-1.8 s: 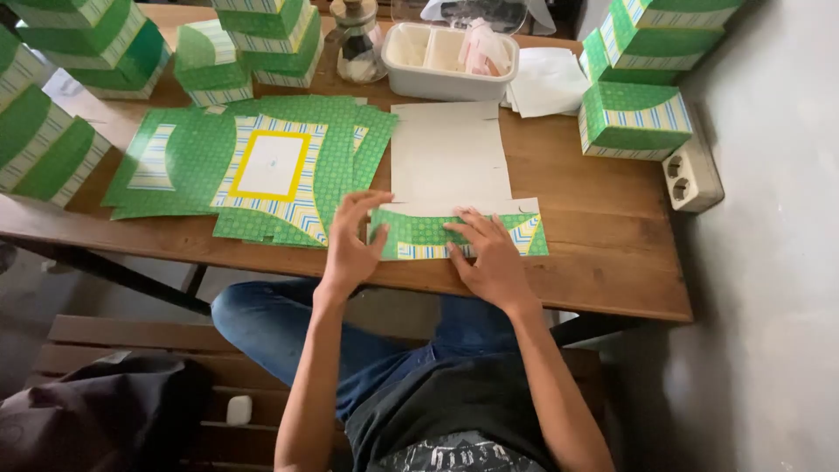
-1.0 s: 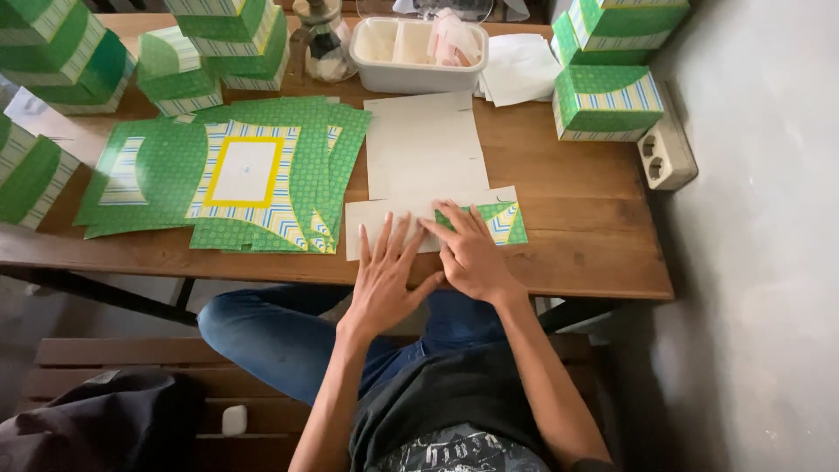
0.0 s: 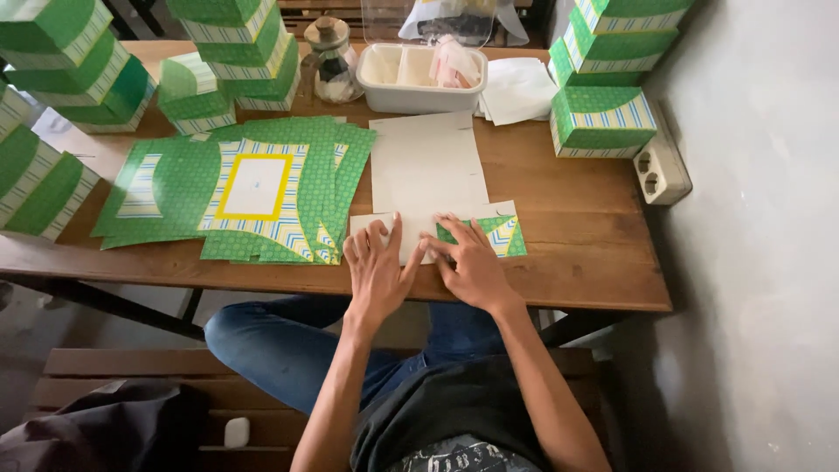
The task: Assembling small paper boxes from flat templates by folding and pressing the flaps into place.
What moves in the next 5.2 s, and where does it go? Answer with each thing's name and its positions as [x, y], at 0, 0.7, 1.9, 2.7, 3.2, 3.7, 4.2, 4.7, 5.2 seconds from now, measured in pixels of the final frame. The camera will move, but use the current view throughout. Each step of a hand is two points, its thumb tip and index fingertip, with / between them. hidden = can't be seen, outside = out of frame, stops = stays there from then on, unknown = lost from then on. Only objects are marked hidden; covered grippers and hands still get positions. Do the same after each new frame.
green patterned cardboard box template: [431, 197] [432, 196] [432, 195] [431, 195] [432, 196] [435, 196] [436, 200] [439, 212] [438, 209]
left hand: [427, 247]/[399, 220] [428, 304]/[404, 262] [422, 281]/[402, 255] [421, 252]/[396, 229] [419, 287]/[405, 257] [436, 263]/[401, 224] [388, 259]/[389, 257] [387, 277]/[397, 281] [415, 258]/[435, 218]
right hand: [431, 252]/[419, 239] [435, 252]/[422, 238] [432, 254]/[422, 234] [429, 251]/[419, 236] [432, 251]/[421, 234] [437, 249]/[432, 227] [497, 246]/[509, 219] [538, 247]/[526, 215] [468, 226]/[454, 212]

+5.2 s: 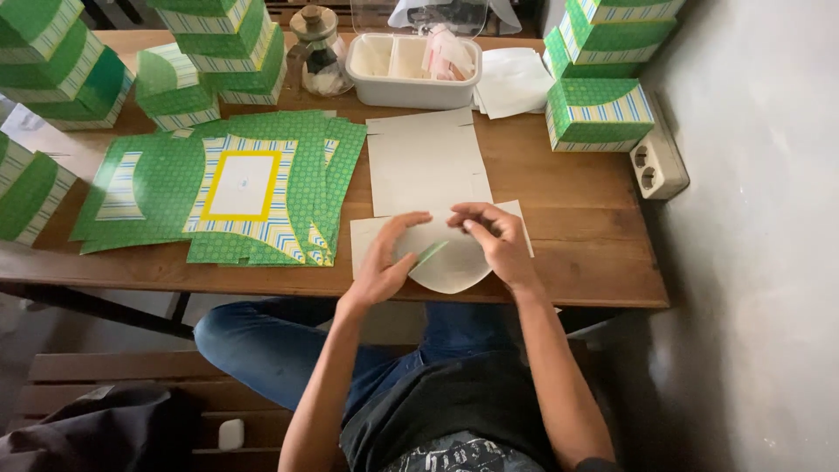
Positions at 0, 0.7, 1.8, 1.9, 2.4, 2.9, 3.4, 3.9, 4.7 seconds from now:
green patterned cardboard box template: [434, 207] [433, 200] [502, 250] [503, 244] [511, 223] [507, 221] [441, 232] stops
left hand: [411, 259]/[431, 217] [398, 232]/[406, 220] [476, 296]/[473, 250] [471, 292]/[469, 244] [495, 286]/[480, 237] [487, 277]/[483, 236] [341, 235]/[366, 199] [495, 277]/[479, 220] [501, 274]/[479, 221]
right hand: [465, 224]/[450, 211] [558, 275]/[548, 267] [592, 276]/[591, 283] [600, 263]/[602, 273] [606, 214]/[596, 219] [505, 244]/[506, 224] [466, 273]/[465, 246] [494, 254]/[533, 213] [490, 211]/[526, 174]

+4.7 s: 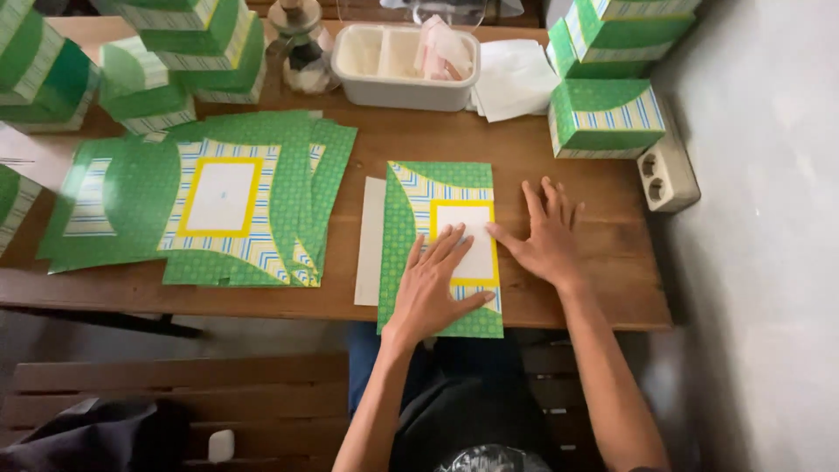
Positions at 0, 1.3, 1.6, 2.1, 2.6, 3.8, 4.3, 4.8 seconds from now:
left hand: [495, 299]/[473, 239] [479, 272]/[464, 230] [480, 271]/[464, 231] [480, 270]/[463, 229] [478, 272]/[462, 231] [480, 280]/[467, 236] [483, 277]/[470, 237] [420, 243]/[375, 208]
right hand: [484, 227]/[524, 184] [493, 226]/[509, 191] [492, 197]/[503, 167] [491, 230]/[503, 197] [492, 300]/[490, 259] [485, 299]/[490, 262] [485, 258]/[485, 228] [482, 296]/[475, 269]

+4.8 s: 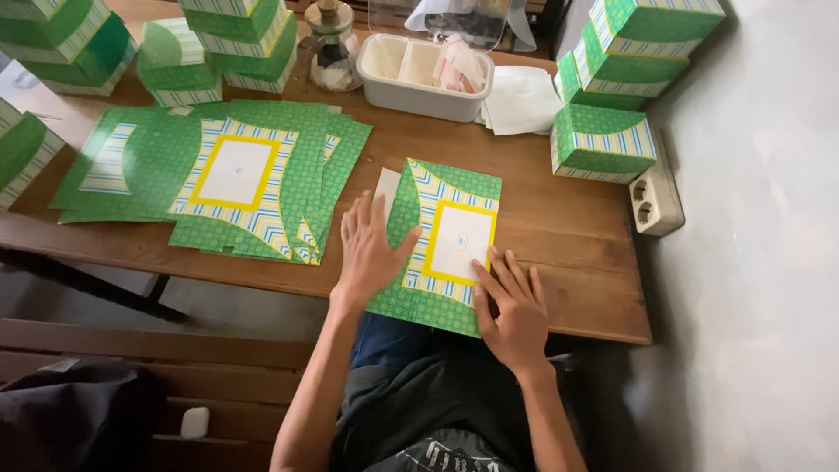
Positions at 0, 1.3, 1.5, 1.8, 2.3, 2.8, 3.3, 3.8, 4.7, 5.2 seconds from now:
green patterned cardboard box template: [434, 246] [441, 247] [453, 245] [507, 252] [503, 269] [492, 259] [491, 244] [518, 247] stops
left hand: [423, 233]/[383, 198] [438, 245]/[424, 197] [450, 237]/[451, 194] [533, 291]/[564, 274] [415, 269]/[376, 218] [395, 262]/[383, 225] [415, 263]/[396, 209] [469, 280]/[472, 260] [440, 264]/[439, 250] [434, 261]/[440, 239]
right hand: [476, 290]/[472, 265] [479, 289]/[472, 262] [494, 284]/[490, 251] [569, 264]/[562, 240] [650, 311]/[650, 282] [451, 282]/[457, 249] [445, 273]/[439, 240] [524, 245]/[522, 219] [452, 258]/[462, 225] [453, 258]/[462, 227]

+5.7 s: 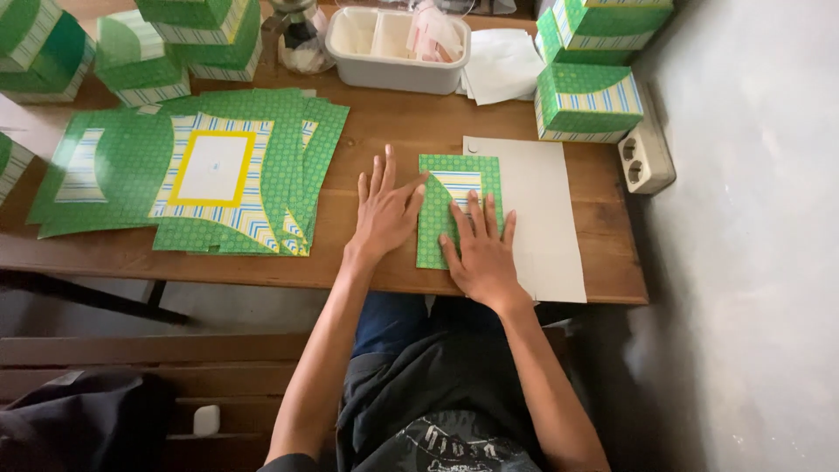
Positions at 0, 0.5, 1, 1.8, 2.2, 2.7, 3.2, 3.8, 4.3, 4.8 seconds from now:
left hand: [422, 190]/[428, 175] [433, 228]/[426, 202] [424, 275]/[421, 252] [444, 229]/[425, 204] [446, 200]/[421, 178] [440, 220]/[423, 188] [441, 287]/[427, 247] [438, 228]/[427, 201] [440, 216]/[416, 182] [453, 227]/[423, 175]
right hand: [441, 237]/[450, 205] [441, 236]/[452, 201] [441, 239]/[450, 204] [441, 240]/[447, 204] [440, 239]/[447, 202] [440, 238]/[449, 205] [441, 240]/[448, 205] [438, 237]/[447, 204] [458, 230]/[480, 203] [466, 229]/[496, 208]

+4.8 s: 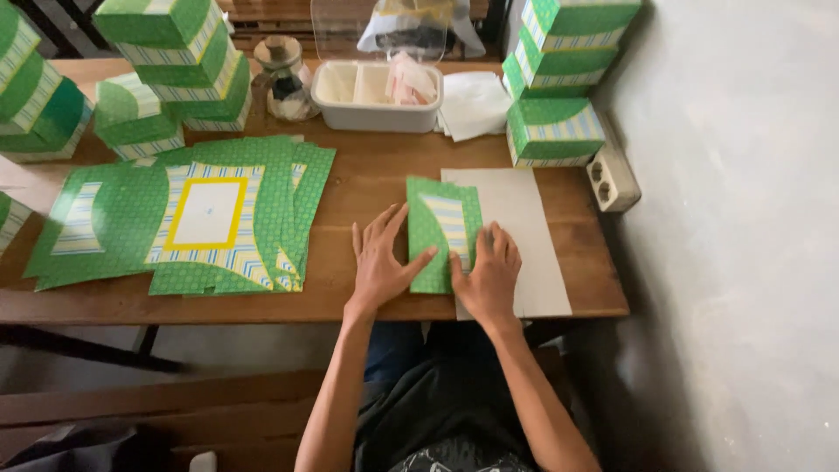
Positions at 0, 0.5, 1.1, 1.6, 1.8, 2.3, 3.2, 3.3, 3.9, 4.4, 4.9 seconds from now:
green patterned cardboard box template: [485, 243] [418, 229] [335, 234] [410, 234] [410, 234] [374, 234] [370, 233] [370, 233] [383, 243] stops
left hand: [439, 252]/[407, 206] [372, 241]/[354, 197] [339, 340]/[347, 280] [462, 299]/[453, 251] [464, 287]/[452, 235] [395, 254]/[401, 227] [436, 278]/[424, 243] [438, 277]/[431, 238] [454, 282]/[444, 240] stops
right hand: [451, 254]/[479, 232] [441, 248]/[455, 207] [430, 224]/[425, 191] [521, 218]/[519, 206] [526, 216]/[513, 206] [430, 268]/[422, 242] [441, 283]/[436, 258] [442, 281]/[437, 257] [462, 292]/[458, 264] [453, 252]/[454, 229] [454, 222]/[454, 197]

